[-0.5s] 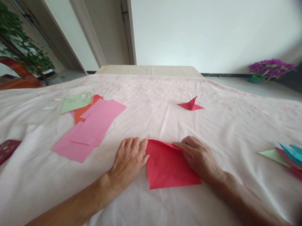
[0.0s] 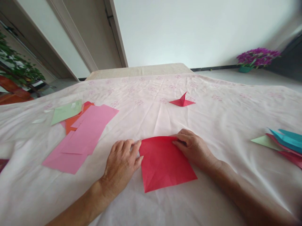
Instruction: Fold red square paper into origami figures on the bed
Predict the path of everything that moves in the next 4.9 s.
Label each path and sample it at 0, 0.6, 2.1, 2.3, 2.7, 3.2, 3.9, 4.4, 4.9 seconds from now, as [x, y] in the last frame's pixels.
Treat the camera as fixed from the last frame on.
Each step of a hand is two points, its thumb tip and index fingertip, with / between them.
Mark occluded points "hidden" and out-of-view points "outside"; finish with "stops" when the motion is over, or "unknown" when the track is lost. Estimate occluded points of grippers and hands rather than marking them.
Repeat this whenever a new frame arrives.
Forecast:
red square origami paper: [165, 162] [161, 161] [171, 152] [172, 153] [171, 154] [168, 159] [160, 166] [161, 174] [166, 159]
left hand: [138, 155]/[141, 143] [134, 153]/[143, 142] [147, 151]/[149, 149] [155, 163]/[167, 162] [135, 174]/[146, 160] [135, 169]/[142, 154] [136, 167]/[141, 165] [137, 166]/[142, 166] [142, 155]/[150, 152]
right hand: [175, 141]/[169, 141] [184, 191]/[163, 166] [192, 157]/[198, 163] [187, 162]/[178, 150] [220, 179]/[194, 160] [194, 170]/[189, 149] [185, 192]/[171, 178] [174, 160]/[179, 134] [179, 147]/[169, 139]

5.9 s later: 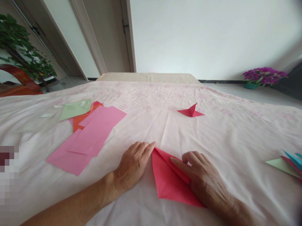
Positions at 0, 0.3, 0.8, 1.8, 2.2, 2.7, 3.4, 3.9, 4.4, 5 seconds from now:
left hand: [149, 154]/[157, 145] [149, 155]/[158, 145] [149, 156]/[160, 146] [148, 156]/[162, 149] [149, 156]/[162, 150] [149, 156]/[162, 150] [150, 156]/[163, 149] [148, 148]/[159, 142] [154, 147]/[157, 148] [151, 149]/[158, 148]
right hand: [184, 167]/[170, 160] [195, 170]/[171, 157] [191, 165]/[174, 159] [182, 168]/[174, 163] [183, 173]/[177, 169] [183, 176]/[181, 176] [182, 165]/[169, 161] [181, 166]/[171, 168] stops

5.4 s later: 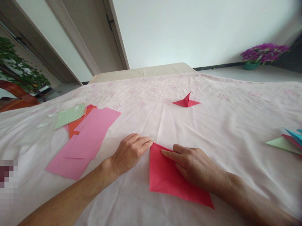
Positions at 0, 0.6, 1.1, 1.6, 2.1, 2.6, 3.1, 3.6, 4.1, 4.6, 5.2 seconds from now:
red square origami paper: [172, 176] [172, 175] [172, 174] [171, 173] [172, 172] [172, 172] [171, 172] [171, 173] [171, 172] [168, 173] [178, 167]
left hand: [147, 146]/[154, 143] [138, 139]/[152, 135] [141, 143]/[151, 140] [152, 141]/[152, 141] [152, 138]/[153, 139] [152, 139]/[153, 139] [151, 138]/[154, 139] [152, 136]/[153, 137] [153, 138]/[153, 137] [147, 145]/[158, 144] [157, 146]/[157, 145]
right hand: [177, 160]/[167, 160] [177, 160]/[164, 157] [177, 160]/[165, 158] [170, 156]/[164, 150] [164, 147]/[165, 151] [163, 147]/[158, 145] [164, 148]/[159, 146] [164, 148]/[159, 146] [167, 151]/[161, 148] [175, 163]/[166, 153] [184, 146]/[176, 142]

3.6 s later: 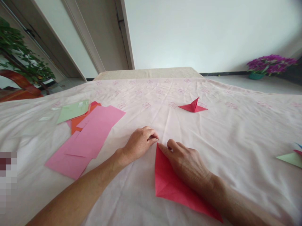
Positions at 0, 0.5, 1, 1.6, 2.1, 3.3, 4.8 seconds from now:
red square origami paper: [176, 181] [176, 180] [173, 182] [184, 175] [182, 179] [178, 176] [182, 169]
left hand: [157, 140]/[158, 140] [158, 142]/[158, 140] [152, 149]/[164, 148] [162, 151]/[163, 150] [163, 153]/[167, 150] [162, 161]/[170, 151] [155, 149]/[165, 136]
right hand: [169, 154]/[163, 151] [172, 157]/[166, 154] [181, 171]/[172, 160] [191, 154]/[182, 149] [187, 163]/[182, 158] [190, 170]/[179, 162] [193, 175]/[191, 185]

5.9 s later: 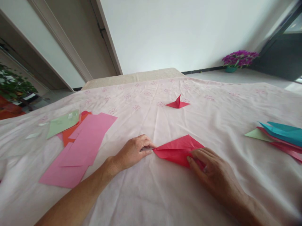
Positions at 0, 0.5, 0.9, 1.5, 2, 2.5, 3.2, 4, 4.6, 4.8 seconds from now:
left hand: [152, 151]/[159, 148] [152, 150]/[157, 150] [154, 150]/[157, 150] [158, 149]/[155, 150] [160, 149]/[154, 150] [159, 150]/[155, 150] [158, 149]/[172, 149] [154, 150]/[167, 153] [148, 156]/[160, 155] [150, 157]/[162, 154]
right hand: [190, 158]/[189, 163] [191, 156]/[197, 164] [191, 156]/[197, 163] [191, 157]/[196, 164] [191, 154]/[194, 160] [191, 154]/[193, 159] [192, 153]/[193, 156] [189, 163]/[172, 153] stops

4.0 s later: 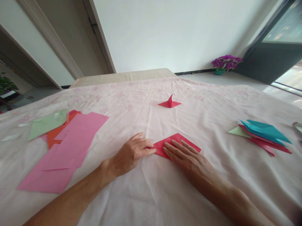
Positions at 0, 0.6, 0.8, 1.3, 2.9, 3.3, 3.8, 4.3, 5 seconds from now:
red square origami paper: [174, 146] [173, 145] [173, 145] [173, 144] [175, 161] [168, 167] [161, 162] [160, 142] [158, 142]
left hand: [146, 149]/[158, 151] [139, 155]/[151, 153] [141, 155]/[153, 152] [142, 155]/[153, 151] [154, 174]/[168, 160] unknown
right hand: [178, 160]/[163, 150] [181, 159]/[164, 149] [180, 160]/[164, 149] [169, 167]/[162, 149] [192, 186]/[179, 170] [171, 209]/[152, 196] [175, 192]/[165, 159] [176, 158]/[166, 151] [173, 152]/[173, 158]

